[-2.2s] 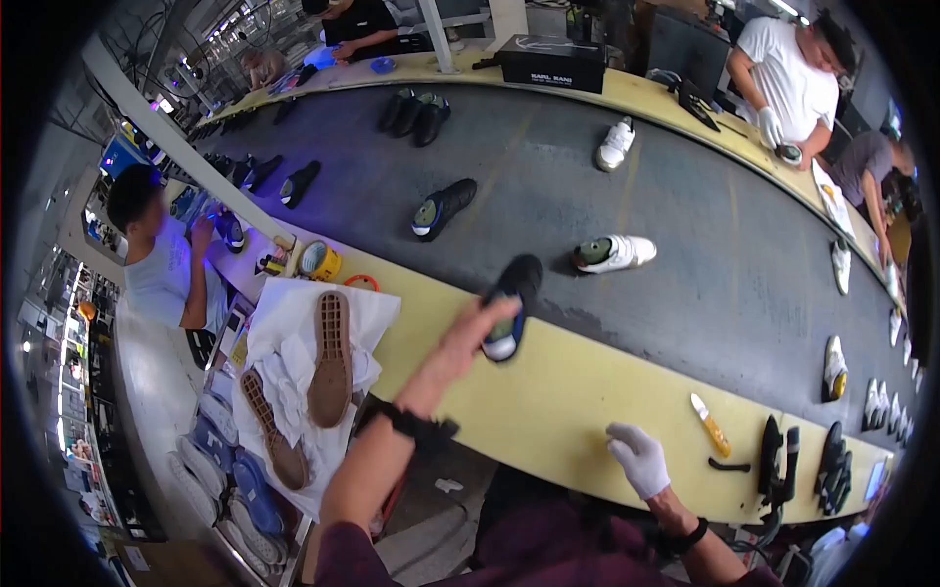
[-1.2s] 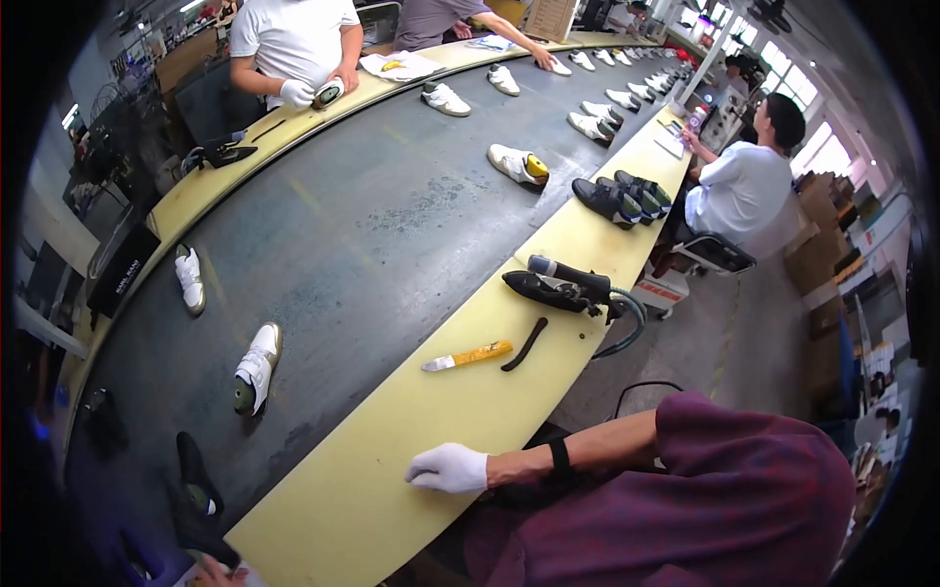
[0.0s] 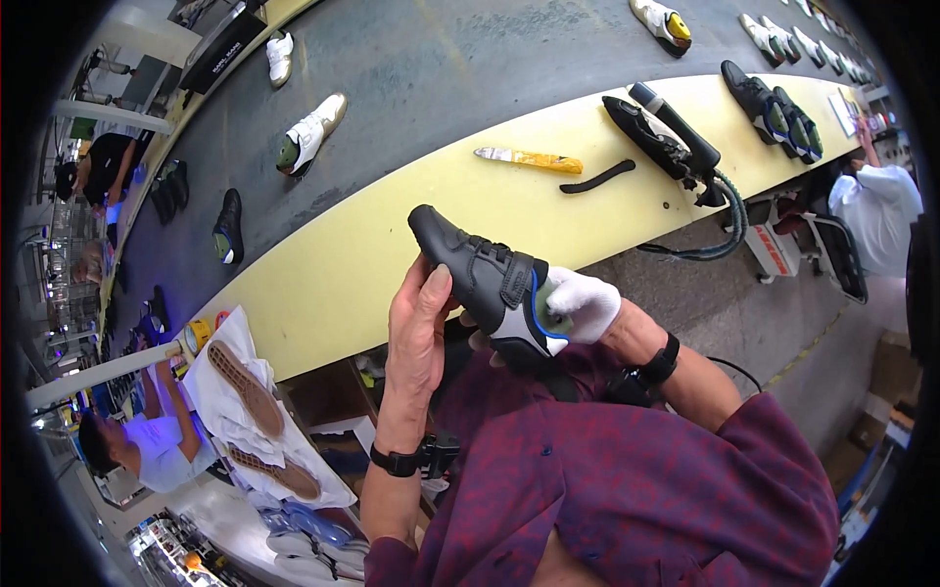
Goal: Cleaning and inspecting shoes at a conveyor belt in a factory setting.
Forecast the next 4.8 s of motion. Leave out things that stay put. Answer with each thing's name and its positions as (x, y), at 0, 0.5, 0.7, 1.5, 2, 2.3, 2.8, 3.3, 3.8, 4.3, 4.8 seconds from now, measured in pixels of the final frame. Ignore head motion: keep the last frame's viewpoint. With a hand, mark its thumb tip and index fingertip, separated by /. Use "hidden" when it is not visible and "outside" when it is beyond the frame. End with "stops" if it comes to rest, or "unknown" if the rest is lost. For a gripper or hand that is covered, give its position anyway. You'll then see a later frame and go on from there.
black strap sneaker: (488, 286) (438, 284) (423, 285) (467, 227) (436, 244) (429, 241) (458, 231) (440, 226) (435, 229) (457, 216) (444, 222)
black steam iron with hose: (664, 139) (664, 139) (664, 139) (646, 130) (515, 209) (516, 208) (527, 196) (639, 135) stops
left hand: (437, 271)/(453, 248) (454, 286)/(454, 268) (444, 284)/(448, 270) (465, 276)/(442, 245) (455, 277)/(449, 259) (458, 276)/(453, 257) (434, 297)/(434, 264) (483, 288)/(453, 240) (474, 263)/(459, 230) (476, 263)/(462, 219) (469, 262)/(463, 219)
right hand: (552, 309)/(481, 295) (512, 312)/(487, 310) (493, 305)/(480, 298) (627, 122)/(637, 89) (509, 246)/(535, 214) (510, 243)/(542, 216) (517, 227)/(535, 208) (618, 93)/(625, 69) (493, 225)/(480, 216) (488, 218)/(475, 207) (506, 226)/(502, 216)

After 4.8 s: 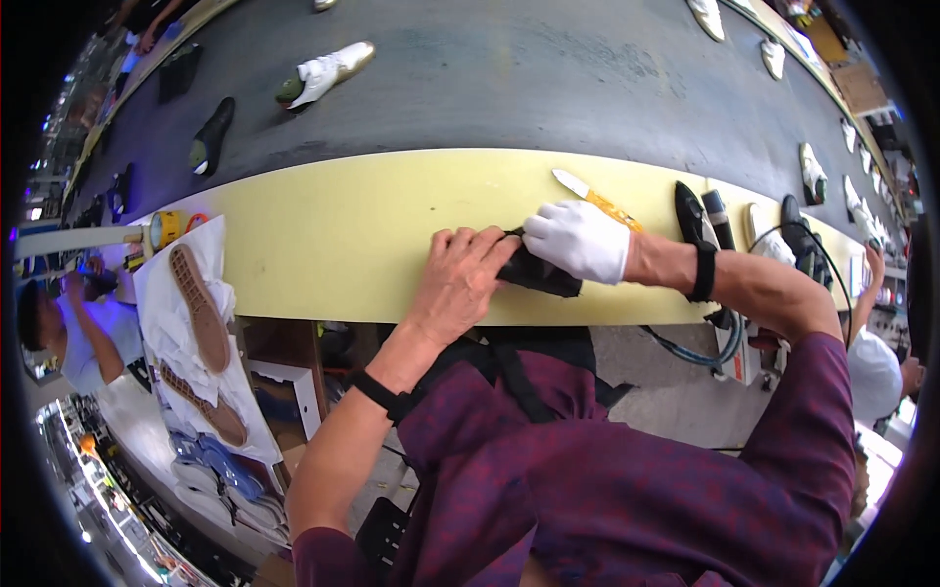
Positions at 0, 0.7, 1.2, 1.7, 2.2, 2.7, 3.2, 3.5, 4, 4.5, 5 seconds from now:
black strap sneaker: (532, 266) (451, 306) (208, 180) (207, 140) (200, 152) stops
black strap sneaker: (793, 229) (793, 229) (793, 229) (793, 229) (789, 232) (806, 236) (663, 190) (651, 148) (634, 123) (614, 117) (485, 229)
black steam iron with hose: (702, 223) (702, 223) (702, 223) (702, 223) (702, 223) (702, 223) (702, 223) (702, 223) (674, 246) (713, 224) (731, 229)
left hand: (495, 282)/(511, 240) (473, 324)/(422, 277) (212, 180)/(223, 168) (258, 196)/(254, 185) (335, 290)/(319, 255) (401, 320)/(392, 282) (643, 192)/(608, 138) (657, 204)/(645, 142) (658, 163)/(636, 105) (612, 111)/(607, 118) (494, 275)/(453, 227)
right hand: (547, 264)/(548, 252) (493, 309)/(503, 282) (504, 301)/(500, 274) (780, 277)/(799, 266) (776, 252)/(798, 254) (800, 233)/(812, 243) (694, 160)/(706, 154) (679, 200)/(700, 176) (683, 265)/(695, 256) (712, 211)/(726, 212) (606, 263)/(624, 225)

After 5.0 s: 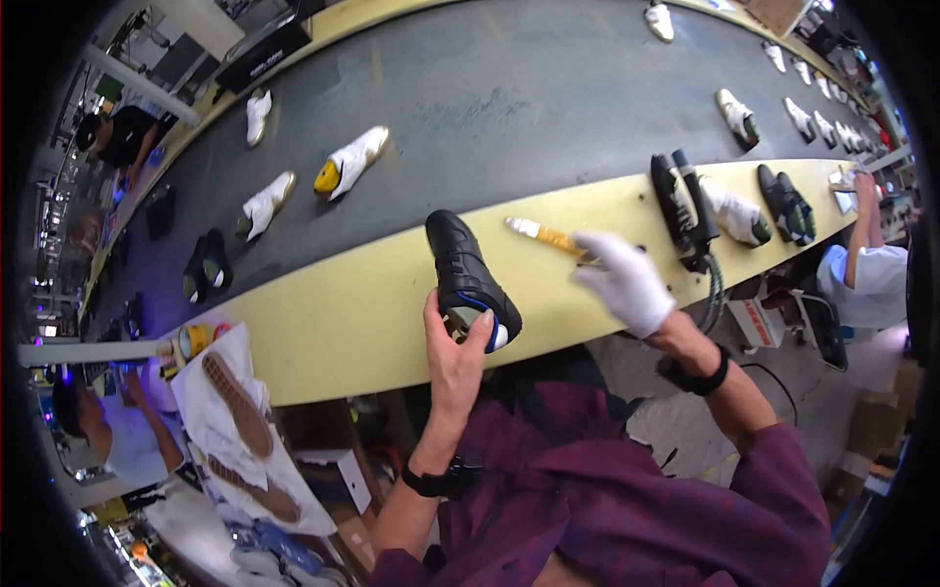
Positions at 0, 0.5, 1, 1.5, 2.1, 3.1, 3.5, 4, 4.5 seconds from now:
black strap sneaker: (470, 279) (466, 316) (487, 339) (496, 339) (504, 312) (515, 310) (520, 302) (519, 290) (485, 304)
black steam iron with hose: (684, 207) (684, 207) (684, 207) (684, 207) (684, 207) (684, 207) (686, 203) (642, 209) (547, 289)
left hand: (488, 314)/(446, 286) (437, 338)/(417, 313) (444, 347)/(412, 310) (467, 362)/(467, 306) (481, 341)/(477, 297) (483, 337)/(484, 292) (490, 333)/(490, 283) (484, 328)/(466, 296) (476, 331)/(473, 312)
right hand: (580, 276)/(585, 239) (492, 324)/(494, 301) (528, 327)/(511, 331) (524, 337)/(517, 328) (519, 289)/(527, 278) (500, 233)/(500, 229) (669, 173)/(680, 152) (632, 213)/(639, 203) (539, 320)/(570, 305)

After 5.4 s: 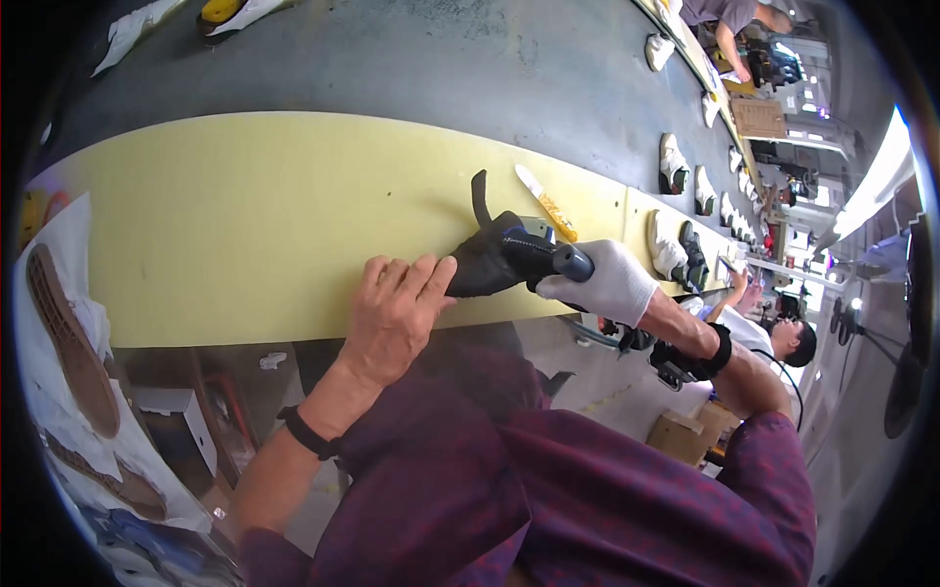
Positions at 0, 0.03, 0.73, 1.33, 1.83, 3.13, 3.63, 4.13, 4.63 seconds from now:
black steam iron with hose: (546, 258) (546, 257) (545, 252) (548, 252) (543, 249) (634, 241) stops
left hand: (440, 300)/(449, 261) (439, 300)/(448, 262) (429, 291)/(449, 258) (426, 308)/(431, 267) (410, 303)/(414, 271) (499, 254)/(469, 238) (486, 254)/(468, 233) (482, 255)/(467, 232) (506, 268)/(476, 234)
right hand: (539, 293)/(565, 287) (540, 294)/(565, 287) (534, 282)/(560, 277) (537, 274)/(549, 270) (528, 269)/(548, 272) (492, 274)/(505, 217) (489, 253)/(509, 218) (485, 262)/(510, 216) (492, 241)/(514, 234)

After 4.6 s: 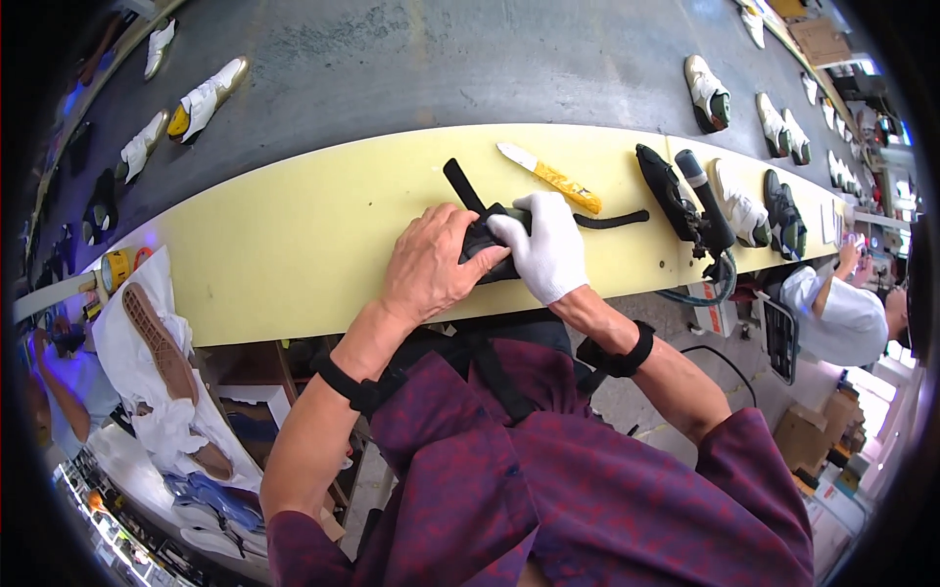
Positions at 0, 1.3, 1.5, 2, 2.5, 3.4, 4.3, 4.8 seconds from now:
black strap sneaker: (488, 244) (499, 262) (504, 267) (486, 297) (474, 321) (456, 238) (366, 204) (216, 97)
black strap sneaker: (780, 213) (780, 213) (780, 213) (780, 213) (780, 213) (780, 213) (774, 213) (799, 232)
left hand: (498, 250)/(468, 221) (484, 236)/(473, 220) (479, 222)/(476, 213) (422, 238)/(410, 217) (393, 299)/(431, 262) (418, 256)/(426, 238) (353, 203)/(309, 175) (237, 150)/(219, 124)
right hand: (490, 225)/(520, 213) (521, 263)/(511, 250) (524, 263)/(513, 249) (489, 268)/(495, 240) (510, 289)/(486, 268) (434, 273)/(449, 235) (763, 225)/(779, 236) (790, 219)/(785, 212)

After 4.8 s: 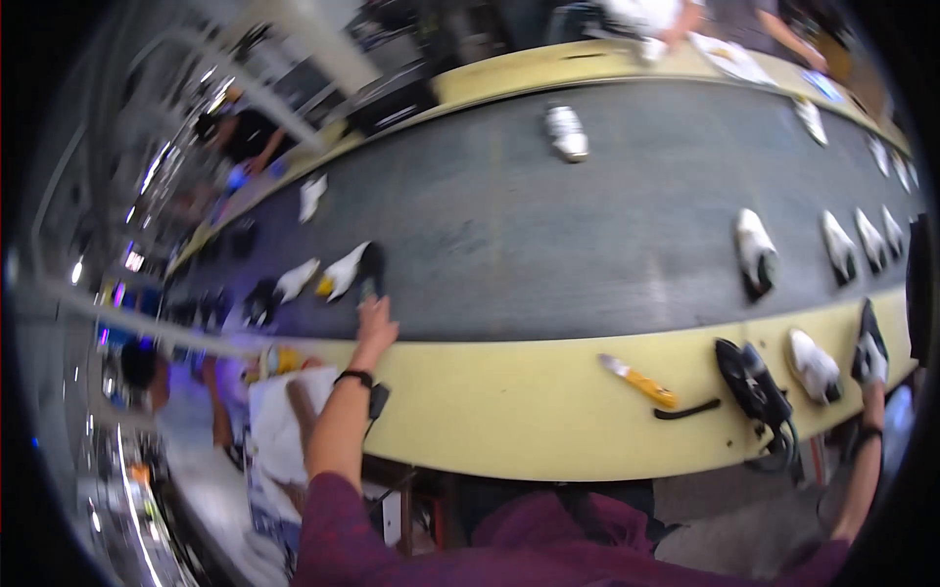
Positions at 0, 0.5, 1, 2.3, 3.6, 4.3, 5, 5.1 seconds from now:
black strap sneaker: (372, 274) (334, 284) stops
black strap sneaker: (869, 345) (645, 388) (557, 479) (552, 437) (555, 425) (539, 421) stops
left hand: (388, 320)/(373, 294) (547, 415)/(532, 348) (522, 481)/(534, 453) (520, 442)/(507, 396) (541, 426)/(525, 385) (490, 496)/(485, 471) (377, 540)/(393, 534) (381, 533)/(392, 528)
right hand: (861, 334)/(857, 329) (673, 418)/(662, 403) (589, 481)/(591, 441) (595, 458)/(598, 442) (619, 392)/(622, 397) (583, 460)/(577, 461) (430, 440)/(430, 435) (429, 432)/(432, 429)

